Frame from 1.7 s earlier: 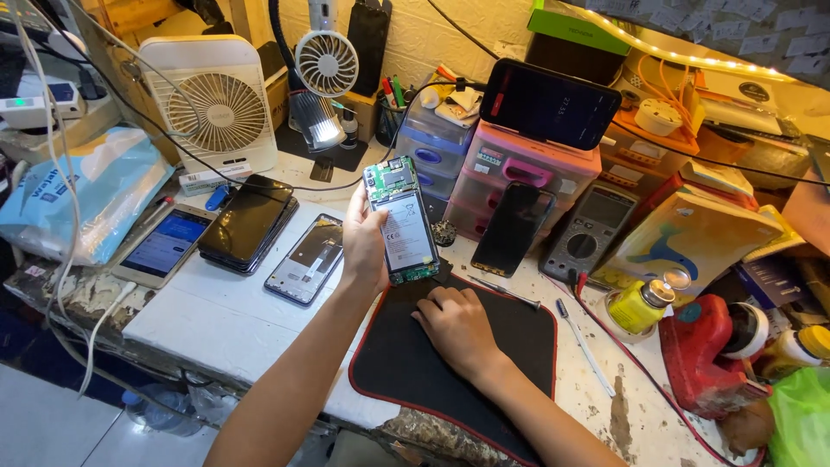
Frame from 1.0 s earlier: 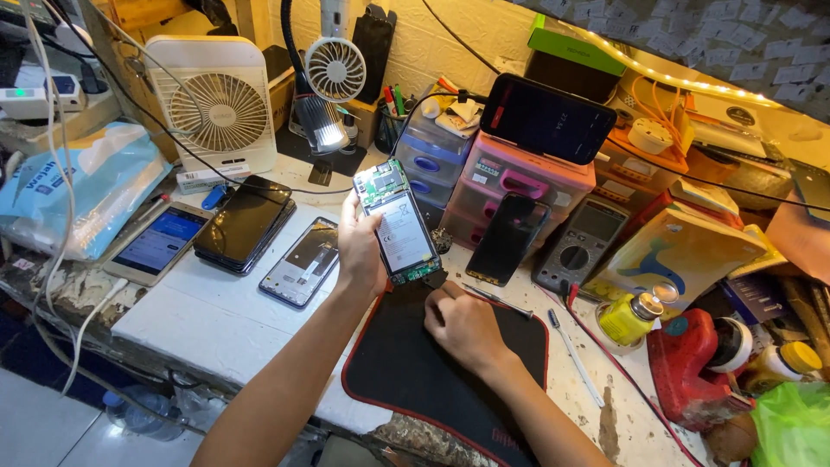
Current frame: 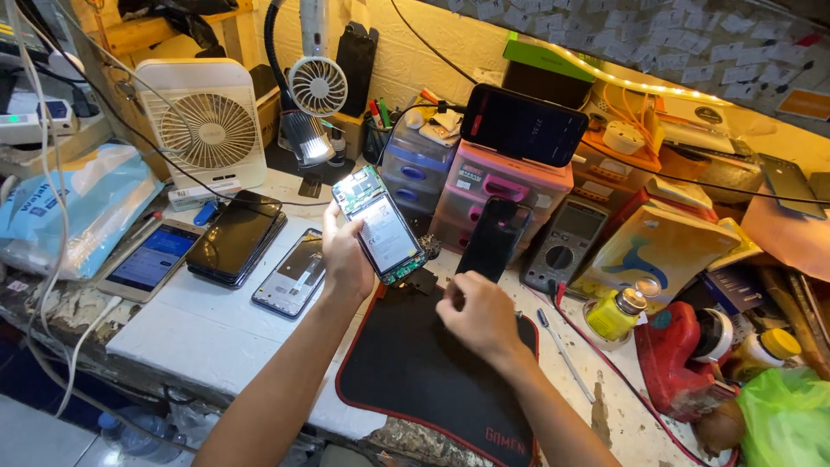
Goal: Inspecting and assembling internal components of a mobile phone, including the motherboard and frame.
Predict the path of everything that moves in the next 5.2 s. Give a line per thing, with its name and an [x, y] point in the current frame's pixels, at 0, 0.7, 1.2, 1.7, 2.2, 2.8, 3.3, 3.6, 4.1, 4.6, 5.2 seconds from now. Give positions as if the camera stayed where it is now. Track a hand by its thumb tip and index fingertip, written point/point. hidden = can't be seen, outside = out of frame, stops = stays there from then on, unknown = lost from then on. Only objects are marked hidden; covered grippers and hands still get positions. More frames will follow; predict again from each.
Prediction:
opened phone with exposed battery and green circuit boards: [379, 226] [427, 258] [431, 260] [447, 257] [434, 249] [438, 249] [441, 250] [442, 251] [442, 252] [426, 244] [407, 238]
left hand: [357, 219]/[341, 195] [414, 252]/[408, 233] [431, 269]/[407, 232] [458, 300]/[438, 240] [450, 286]/[432, 243] [456, 288]/[435, 237] [461, 308]/[443, 251] [461, 307]/[444, 253] [466, 305]/[441, 244] [454, 278]/[430, 238] [418, 248]/[401, 221]
right hand: [447, 303]/[448, 304] [484, 295]/[482, 290] [478, 296]/[476, 294] [489, 296]/[488, 292] [504, 294]/[498, 291] [482, 296]/[477, 287] [484, 300]/[482, 285] [484, 299]/[482, 286] [484, 294]/[481, 286] [500, 287]/[495, 290] [470, 299]/[474, 301]

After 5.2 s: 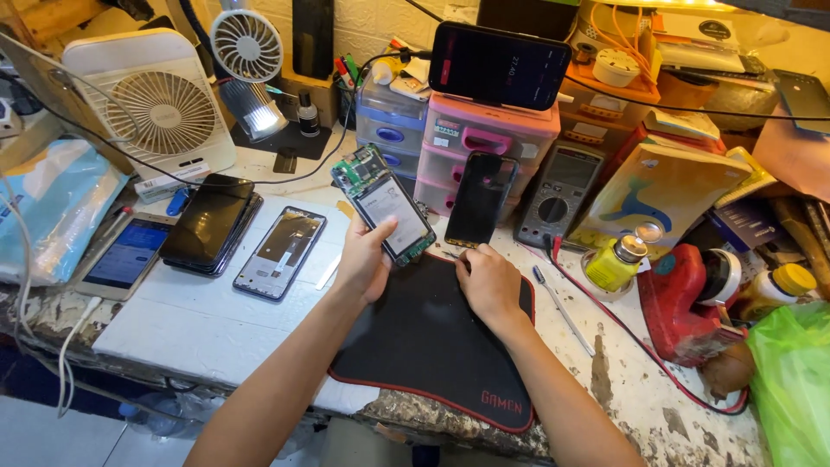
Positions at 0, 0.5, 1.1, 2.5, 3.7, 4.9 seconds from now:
opened phone with exposed battery and green circuit boards: [383, 206] [408, 231] [398, 232] [431, 256] [439, 262] [452, 256]
left hand: [394, 216]/[376, 189] [410, 223]/[412, 213] [403, 220]/[402, 207] [455, 259]/[432, 230] [452, 256]/[454, 252] [451, 257]/[457, 255]
right hand: [458, 263]/[463, 265] [460, 265]/[467, 270] [455, 264]/[460, 268] [463, 245]/[462, 248] [456, 248]/[447, 235] [468, 254]/[465, 226]

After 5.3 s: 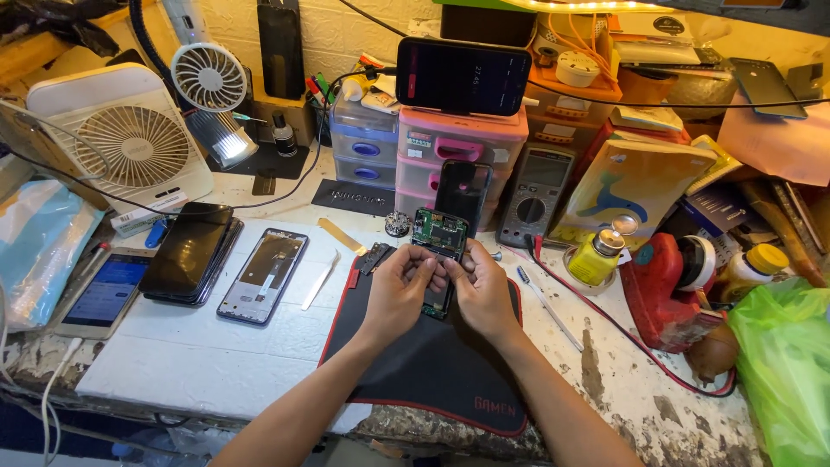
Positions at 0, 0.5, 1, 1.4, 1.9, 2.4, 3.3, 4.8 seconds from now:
left hand: [428, 259]/[436, 261] [439, 266]/[446, 269] [442, 269]/[448, 272] [443, 267]/[447, 272] [444, 269]/[446, 271] [447, 275]/[447, 276] stops
right hand: [449, 261]/[442, 239] [462, 243]/[451, 237] [460, 249]/[445, 247] [454, 271]/[432, 263] [455, 270]/[435, 245] [453, 272]/[432, 263] [453, 272]/[437, 275] [453, 267]/[447, 287]

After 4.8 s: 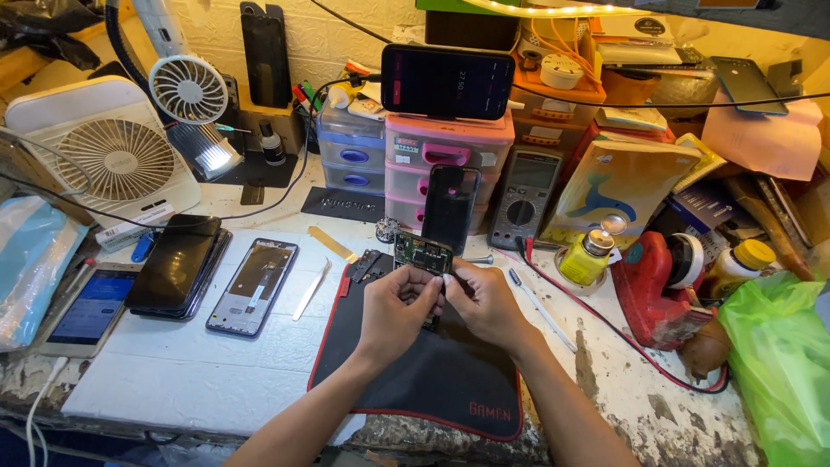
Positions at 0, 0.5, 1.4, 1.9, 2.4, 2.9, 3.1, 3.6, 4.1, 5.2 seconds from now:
opened phone with exposed battery and green circuit boards: [423, 275] [423, 274] [425, 273] [425, 272] [429, 269] [428, 268] [429, 267] [430, 265] [430, 265] [405, 295]
left hand: [438, 279]/[439, 285] [438, 279]/[439, 285] [449, 290]/[451, 295] [450, 288]/[452, 294] [441, 293]/[443, 298] [444, 299]/[441, 307] [443, 301]/[441, 309] [446, 301]/[444, 303] [444, 303]/[443, 304] [428, 275]/[403, 251]
right hand: [444, 273]/[439, 293] [450, 275]/[440, 293] [452, 260]/[448, 294] [451, 270]/[444, 292] [449, 268]/[441, 277] [443, 284]/[438, 246] [442, 285]/[438, 250] [445, 286]/[441, 240] [445, 286]/[439, 244] [433, 307]/[417, 265]

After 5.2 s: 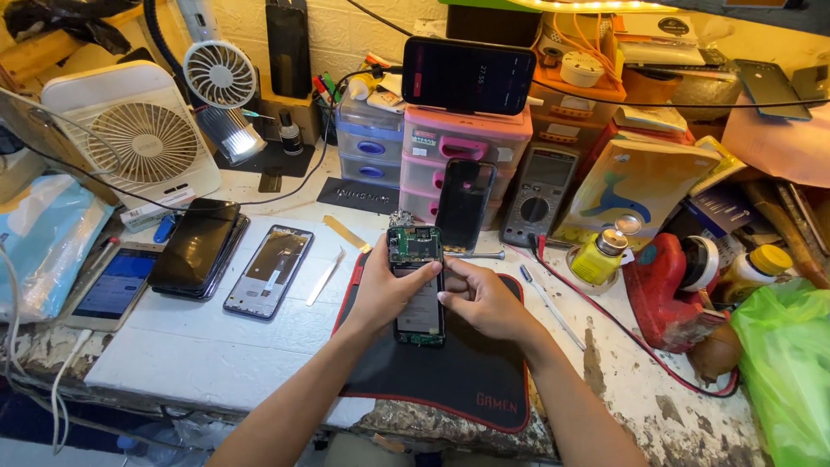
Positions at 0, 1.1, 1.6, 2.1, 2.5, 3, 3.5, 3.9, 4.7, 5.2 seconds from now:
opened phone with exposed battery and green circuit boards: [418, 285] [396, 276] [396, 274] [399, 272] [398, 270] [392, 266] [412, 238] [411, 237] [413, 233] [422, 231]
left hand: [442, 266]/[418, 243] [409, 244]/[381, 241] [413, 244]/[383, 240] [419, 252]/[384, 239] [422, 268]/[357, 216] [412, 259]/[350, 213] [442, 292]/[397, 223] [438, 292]/[392, 217] [438, 291]/[387, 211] [432, 284]/[379, 210]
right hand: [445, 298]/[430, 257] [422, 302]/[410, 276] [423, 292]/[416, 272] [429, 278]/[423, 284] [436, 295]/[420, 270] [432, 301]/[416, 272] [441, 280]/[433, 250] [441, 283]/[435, 248] [441, 287]/[438, 244] [449, 281]/[446, 245]

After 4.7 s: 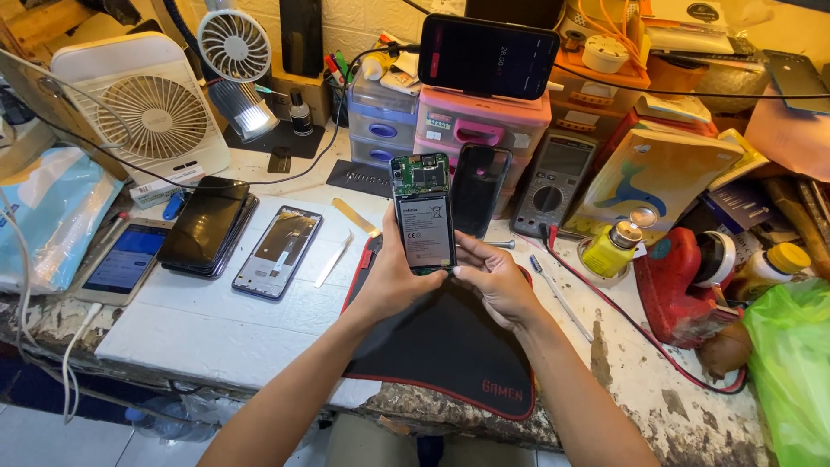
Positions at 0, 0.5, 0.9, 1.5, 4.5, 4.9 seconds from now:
opened phone with exposed battery and green circuit boards: [424, 217] [433, 216] [433, 213] [451, 205] hidden [320, 273]
left hand: [448, 277]/[399, 193] [442, 269]/[391, 192] [434, 271]/[392, 188] [444, 261]/[430, 208] [308, 308]/[294, 281] outside
right hand: [449, 272]/[448, 230] [457, 267]/[456, 231] [461, 263]/[460, 229] [463, 262]/[474, 225] unknown

